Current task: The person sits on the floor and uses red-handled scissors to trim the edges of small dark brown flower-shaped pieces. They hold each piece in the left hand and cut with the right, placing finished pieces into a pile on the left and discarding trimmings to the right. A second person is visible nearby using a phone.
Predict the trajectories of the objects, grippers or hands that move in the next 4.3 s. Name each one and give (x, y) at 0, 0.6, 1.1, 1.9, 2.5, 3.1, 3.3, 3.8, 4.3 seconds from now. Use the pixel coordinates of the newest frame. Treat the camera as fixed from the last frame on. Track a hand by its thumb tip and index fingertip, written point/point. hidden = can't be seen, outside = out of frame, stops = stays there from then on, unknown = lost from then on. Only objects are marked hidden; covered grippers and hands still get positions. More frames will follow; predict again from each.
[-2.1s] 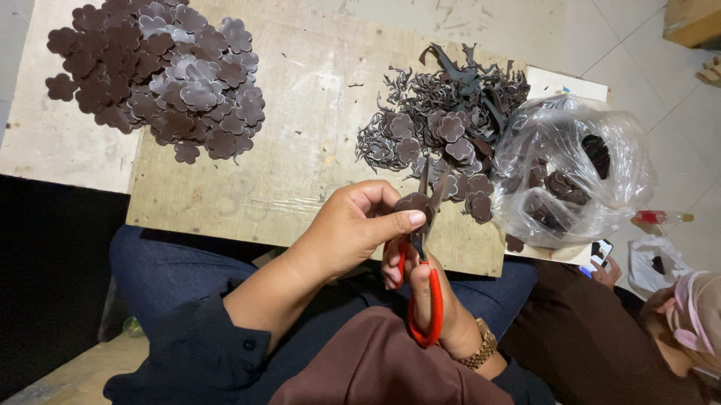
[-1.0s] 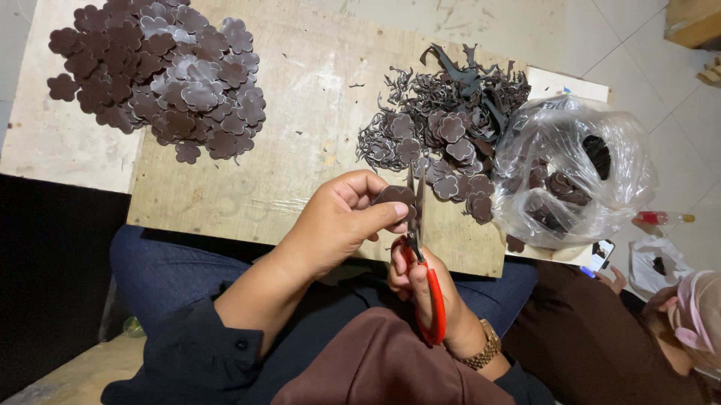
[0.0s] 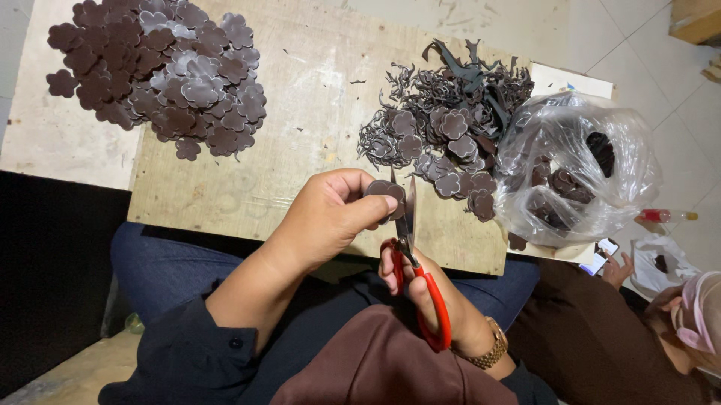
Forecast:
red-handled scissors: (410, 256) (410, 254) (420, 252) (414, 254) (412, 255) (412, 254) (412, 255) (403, 254) (375, 249)
dark brown flower-shaped piece: (385, 198) (387, 198) (399, 190) (390, 195) (389, 195) (389, 198) (390, 198) (384, 200) (349, 194)
left hand: (389, 203)/(389, 208) (391, 201)/(388, 207) (396, 203)/(402, 207) (389, 205)/(387, 215) (386, 201)/(384, 213) (387, 207)/(382, 217) (388, 205)/(384, 215) (382, 210)/(378, 211) (351, 203)/(348, 201)
right hand: (423, 284)/(382, 271) (421, 274)/(390, 275) (428, 270)/(397, 271) (426, 274)/(399, 278) (420, 275)/(396, 279) (423, 276)/(394, 277) (421, 274)/(394, 276) (417, 281)/(381, 274) (380, 274)/(360, 272)

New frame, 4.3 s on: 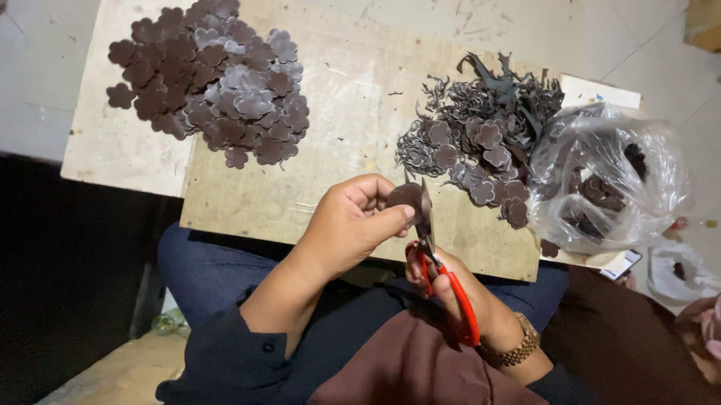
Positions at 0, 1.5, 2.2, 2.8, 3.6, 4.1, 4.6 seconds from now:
red-handled scissors: (431, 255) (462, 263) (446, 257) (442, 251) (439, 252) (436, 255) (433, 254)
dark brown flower-shaped piece: (406, 202) (434, 205) (427, 208) (429, 207) (414, 202) (407, 198) (401, 192)
left hand: (409, 211)/(405, 210) (433, 213)/(433, 213) (427, 213)/(423, 215) (429, 211)/(426, 217) (415, 206)/(413, 210) (407, 200)/(403, 205) (403, 194)/(401, 197)
right hand: (444, 280)/(412, 278) (489, 305)/(421, 280) (464, 283)/(414, 267) (446, 267)/(418, 273) (448, 274)/(422, 277) (443, 274)/(421, 281) (435, 274)/(419, 283)

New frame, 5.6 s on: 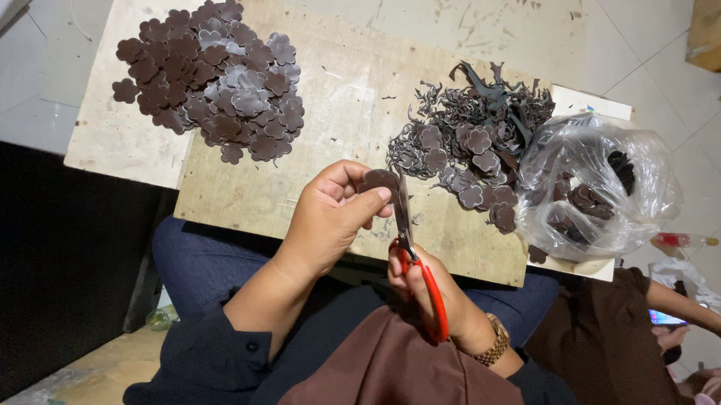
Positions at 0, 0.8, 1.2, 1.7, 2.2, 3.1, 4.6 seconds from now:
red-handled scissors: (409, 249) (408, 248) (409, 250) (410, 249) (408, 251) (407, 248) (423, 253)
dark brown flower-shaped piece: (380, 187) (386, 193) (387, 195) (387, 196) (387, 197) (379, 193) (396, 195)
left hand: (383, 194)/(380, 185) (391, 201)/(384, 196) (391, 201)/(384, 195) (391, 202)/(382, 199) (389, 203)/(381, 198) (383, 200)/(373, 197) (400, 202)/(395, 195)
right hand: (414, 267)/(395, 276) (414, 273)/(390, 273) (417, 273)/(389, 273) (413, 270)/(390, 272) (417, 278)/(389, 274) (411, 272)/(390, 269) (419, 269)/(411, 269)

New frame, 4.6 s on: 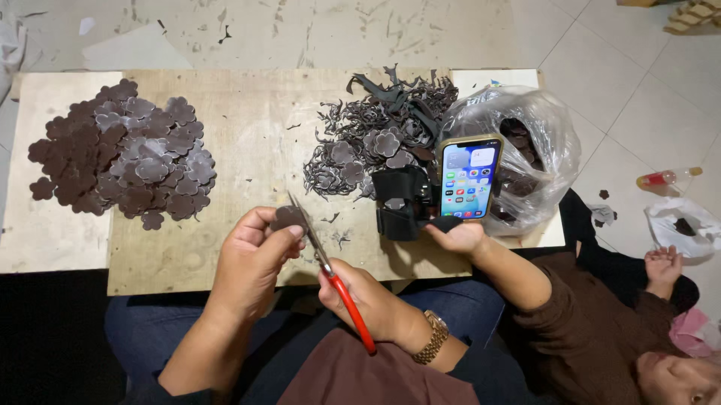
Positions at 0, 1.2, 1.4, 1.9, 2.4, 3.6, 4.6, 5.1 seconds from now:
red-handled scissors: (330, 272) (290, 278) (290, 279) (292, 281) (294, 281) stops
dark brown flower-shaped piece: (290, 223) (259, 235) (253, 236) (260, 234) (262, 233) (260, 233) (269, 233) (275, 237)
left hand: (294, 229)/(290, 222) (265, 241)/(261, 236) (257, 242)/(251, 235) (264, 242)/(258, 236) (264, 240)/(259, 236) (259, 242)/(254, 237) (265, 240)/(262, 236) (272, 245)/(266, 242)
right hand: (320, 291)/(327, 290) (285, 307)/(284, 283) (284, 305)/(285, 294) (292, 313)/(289, 309) (292, 313)/(282, 293) (293, 303)/(297, 306) (298, 307)/(302, 310) (298, 315)/(295, 307)

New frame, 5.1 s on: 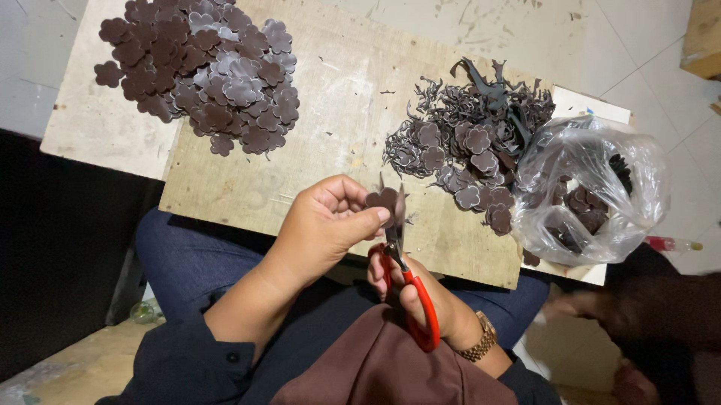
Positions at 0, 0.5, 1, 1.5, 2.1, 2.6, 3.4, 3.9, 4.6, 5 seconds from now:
red-handled scissors: (399, 260) (395, 262) (401, 258) (401, 258) (402, 255) (403, 253) (402, 255) (403, 254) (404, 247) (413, 256)
dark brown flower-shaped piece: (385, 206) (376, 207) (382, 213) (383, 211) (384, 215) (384, 213) (376, 208) (372, 195) (375, 198) (375, 207)
left hand: (381, 213)/(373, 208) (374, 213)/(369, 210) (381, 223)/(378, 227) (381, 214)/(384, 215) (385, 219)/(381, 226) (383, 216)/(380, 222) (374, 207)/(374, 213) (370, 196)/(372, 198) (375, 198)/(374, 199) (374, 204)/(370, 210)
right hand: (411, 293)/(377, 279) (404, 294)/(370, 279) (414, 287)/(370, 261) (412, 291)/(375, 278) (408, 270)/(373, 262) (407, 270)/(380, 264) (404, 270)/(387, 277) (403, 265)/(390, 279) (393, 261)/(383, 260) (416, 279)/(382, 258)

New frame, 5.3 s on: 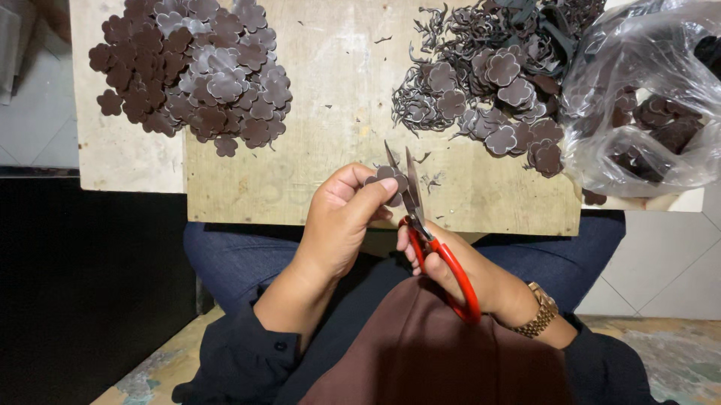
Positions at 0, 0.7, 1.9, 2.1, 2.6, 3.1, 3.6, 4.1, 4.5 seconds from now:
left hand: (386, 184)/(381, 192) (390, 183)/(389, 189) (390, 176)/(393, 179) (392, 179)/(394, 182) (391, 181)/(393, 186) (390, 183)/(391, 187) stops
right hand: (430, 262)/(400, 248) (434, 244)/(406, 253) (426, 242)/(403, 244) (428, 245)/(401, 245) (428, 244)/(405, 249) (427, 240)/(414, 255) (425, 238)/(417, 256) (424, 247)/(417, 259) (421, 247)/(415, 257)

